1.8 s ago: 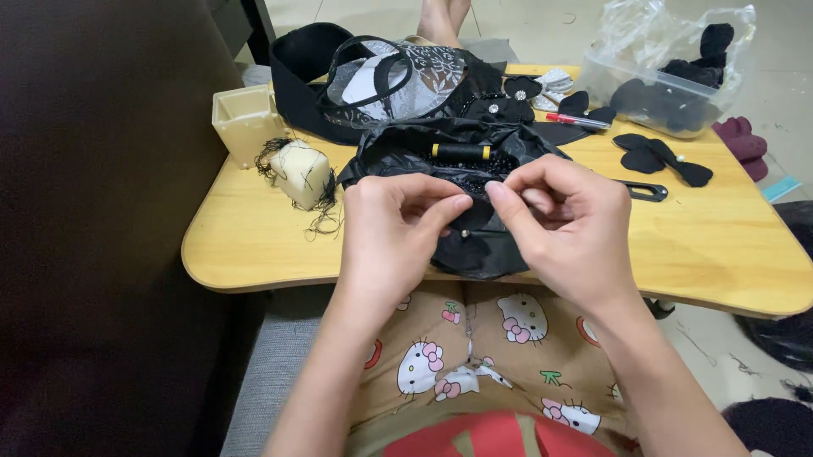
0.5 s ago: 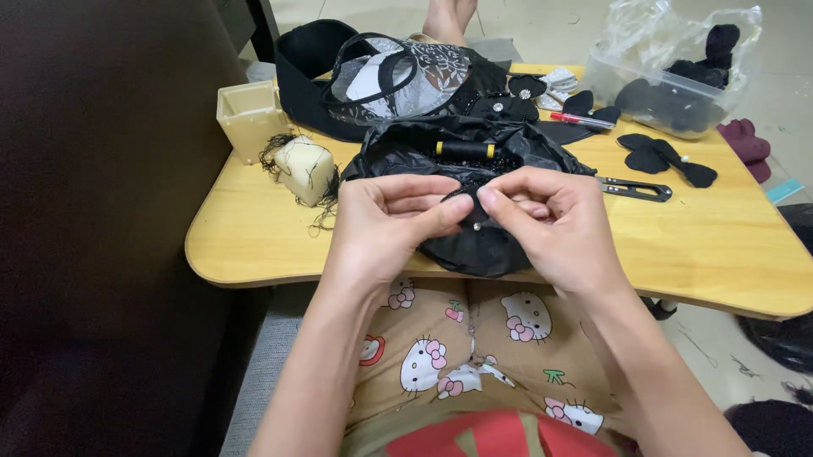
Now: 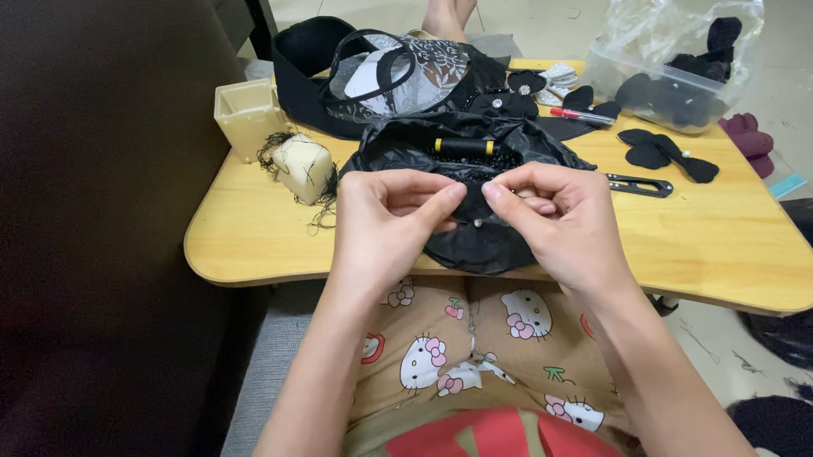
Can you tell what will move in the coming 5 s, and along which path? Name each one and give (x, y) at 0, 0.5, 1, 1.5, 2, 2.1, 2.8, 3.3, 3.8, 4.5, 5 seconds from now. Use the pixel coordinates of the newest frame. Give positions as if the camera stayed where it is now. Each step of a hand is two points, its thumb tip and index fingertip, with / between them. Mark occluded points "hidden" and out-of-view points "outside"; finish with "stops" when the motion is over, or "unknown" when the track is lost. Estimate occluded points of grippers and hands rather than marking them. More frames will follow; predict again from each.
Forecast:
black fabric bow with rhinestone: (478, 221) (479, 223) (483, 220) (483, 224) (426, 222) (399, 219) (369, 215) (428, 248) (420, 240) (420, 251) (421, 254)
left hand: (464, 192)/(460, 180) (447, 172)/(455, 183) (449, 191)/(453, 185) (464, 188)/(467, 186) (413, 189)/(416, 186) (386, 186)/(388, 184) (360, 185)/(360, 190) (425, 219)/(433, 216) (416, 217)/(419, 208) (414, 226)/(417, 217) (420, 231)/(421, 220)
right hand: (490, 192)/(484, 192) (490, 192)/(484, 193) (495, 188)/(488, 189) (493, 193)/(484, 192) (518, 175)/(512, 182) (532, 154)/(528, 163) (642, 118)/(610, 130) (535, 167)/(528, 162) (482, 196)/(475, 197) (418, 199)/(413, 207) (473, 172)/(462, 174)

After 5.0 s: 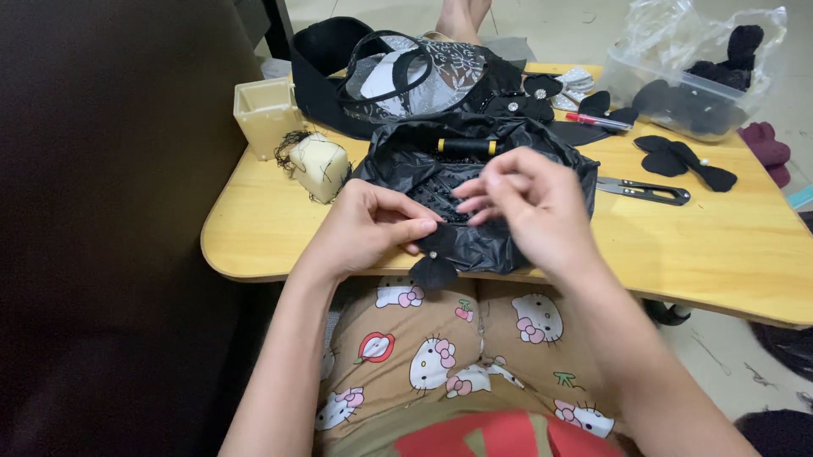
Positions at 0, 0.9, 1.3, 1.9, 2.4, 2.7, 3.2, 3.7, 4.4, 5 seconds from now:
sewing needle with black thread: hidden (473, 190) (477, 198) (482, 209) (480, 207) (479, 208) (481, 199) (478, 189) (488, 194) (458, 192)
right hand: (489, 174)/(478, 176) (481, 190)/(475, 190) (556, 154)/(551, 154) (502, 215)/(490, 204) (500, 216)/(489, 203) (498, 216)/(489, 205) (500, 207)/(491, 205) (492, 199)/(488, 189) (494, 198)/(492, 187) (471, 196)/(466, 195)

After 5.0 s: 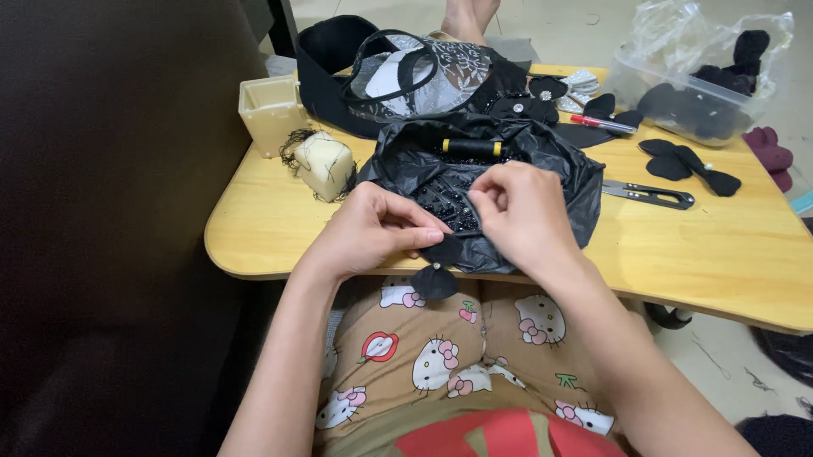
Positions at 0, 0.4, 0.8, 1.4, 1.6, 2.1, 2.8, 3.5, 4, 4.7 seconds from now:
sewing needle with black thread: (464, 192) (497, 173) (473, 193) (478, 192) (479, 191) (483, 190) (479, 185) (488, 166) (490, 186) (485, 199)
right hand: (477, 196)/(472, 195) (506, 181)/(504, 184) (487, 197)/(481, 195) (484, 197)/(465, 182) (485, 192)/(476, 191) (497, 197)/(491, 195) (497, 193)/(489, 190) (504, 175)/(496, 171) (504, 192)/(498, 189) (506, 204)/(496, 202)

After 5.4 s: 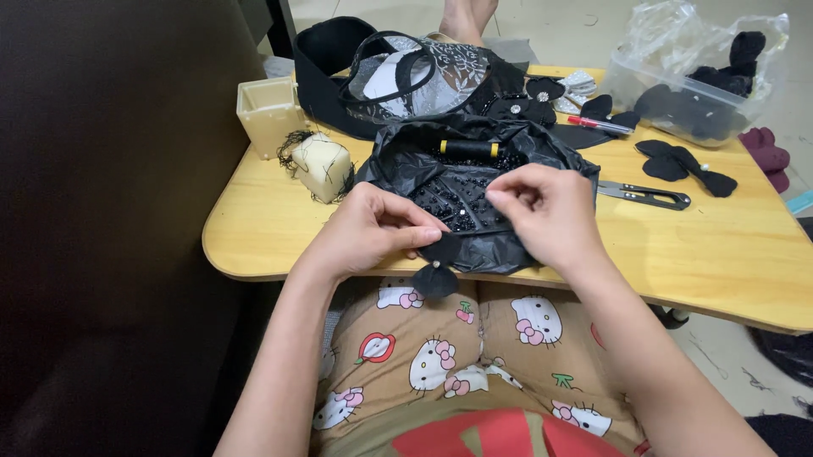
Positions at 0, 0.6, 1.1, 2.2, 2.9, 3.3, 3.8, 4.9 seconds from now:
black fabric bow with rhinestone: (437, 263) (438, 208) (436, 213) (436, 213) (436, 213) (436, 213) hidden (420, 187)
sewing needle with black thread: (483, 189) (548, 136) (555, 148) (484, 204) (485, 203) (481, 202) (543, 161) hidden
left hand: (440, 238)/(441, 230) (448, 193)/(446, 178) (417, 175)/(421, 170) (414, 178)/(417, 174) (415, 179)/(419, 176) (417, 180)/(419, 177) (492, 160)/(500, 152) (432, 178)/(439, 189)
right hand: (494, 197)/(491, 190) (557, 147)/(538, 146) (567, 151)/(537, 137) (506, 207)/(496, 204) (506, 208)/(495, 202) (495, 205)/(480, 198) (546, 162)/(535, 157) (695, 115)/(676, 142)

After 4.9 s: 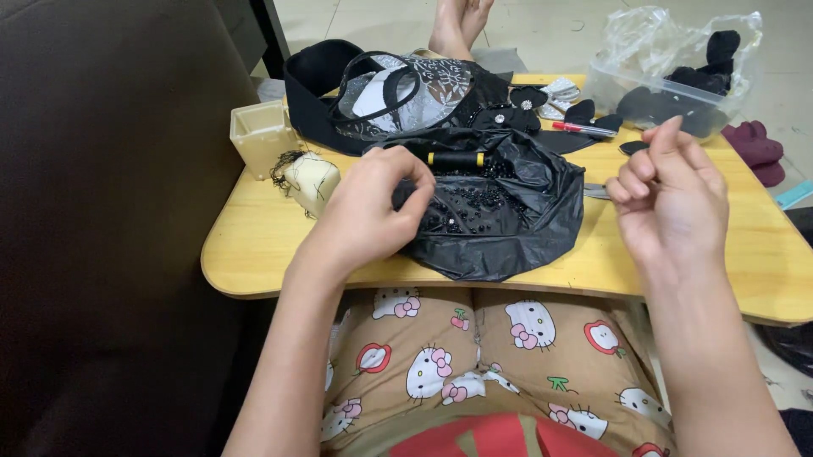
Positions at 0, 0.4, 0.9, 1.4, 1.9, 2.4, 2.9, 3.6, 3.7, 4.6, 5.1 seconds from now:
black fabric bow with rhinestone: (406, 199) (425, 207) (441, 222) (457, 238) (466, 238) (472, 239) (469, 237) (396, 222) (395, 223) (441, 215) (446, 216)
sewing needle with black thread: hidden hidden (463, 220) (479, 205) (475, 205) hidden hidden hidden hidden (456, 190) (456, 193)
left hand: (417, 190)/(425, 200) (440, 195)/(442, 204) (452, 199)/(457, 210) (461, 214)/(468, 201) (468, 211)/(471, 199) (471, 212)/(474, 201) (464, 204)/(469, 198) (390, 191)/(392, 196) (390, 192)/(392, 199) (433, 182)/(440, 193) (439, 184)/(445, 194)
right hand: (668, 115)/(652, 142) (523, 173)/(509, 162) (474, 206)/(469, 215) (491, 206)/(487, 203) (486, 211)/(479, 203) (488, 210)/(483, 203) (484, 207)/(482, 198) (566, 166)/(567, 162) (580, 163)/(583, 157) (460, 200)/(459, 215) (464, 201)/(460, 216)

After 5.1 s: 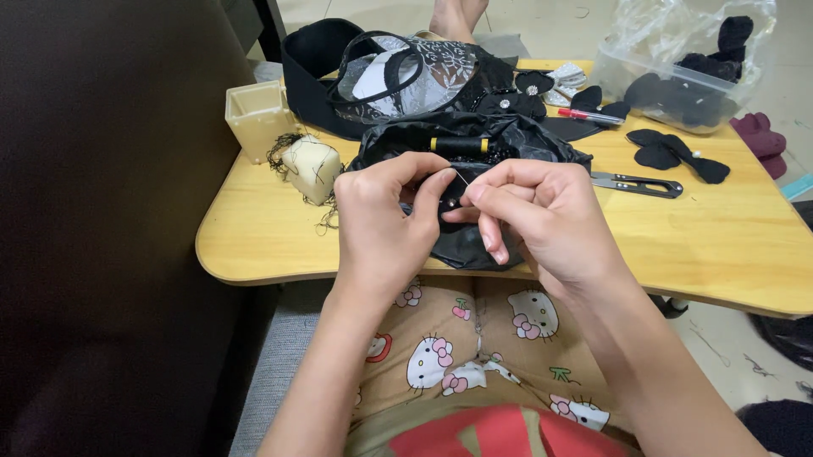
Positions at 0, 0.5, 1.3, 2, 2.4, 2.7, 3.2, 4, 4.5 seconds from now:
black fabric bow with rhinestone: (451, 203) (452, 203) (442, 212) (434, 218) (446, 226) (453, 207) (441, 203) (442, 210) (442, 211)
sewing needle with black thread: (462, 179) (462, 178) hidden hidden hidden hidden hidden (488, 192) (486, 194)
left hand: (445, 169)/(451, 180) (447, 169)/(451, 180) (456, 174)/(471, 177) (449, 191)/(448, 194) (473, 198)/(471, 192) (467, 174)/(476, 173) (480, 182)/(474, 182) (474, 196)/(472, 197) (474, 206)/(464, 208)
right hand: (470, 188)/(466, 204) (469, 188)/(465, 202) (475, 144)/(473, 143) (487, 186)/(477, 183) (482, 211)/(486, 219) (490, 197)/(487, 202) (478, 190)/(478, 196) (498, 178)/(493, 183) (494, 182)/(491, 187)

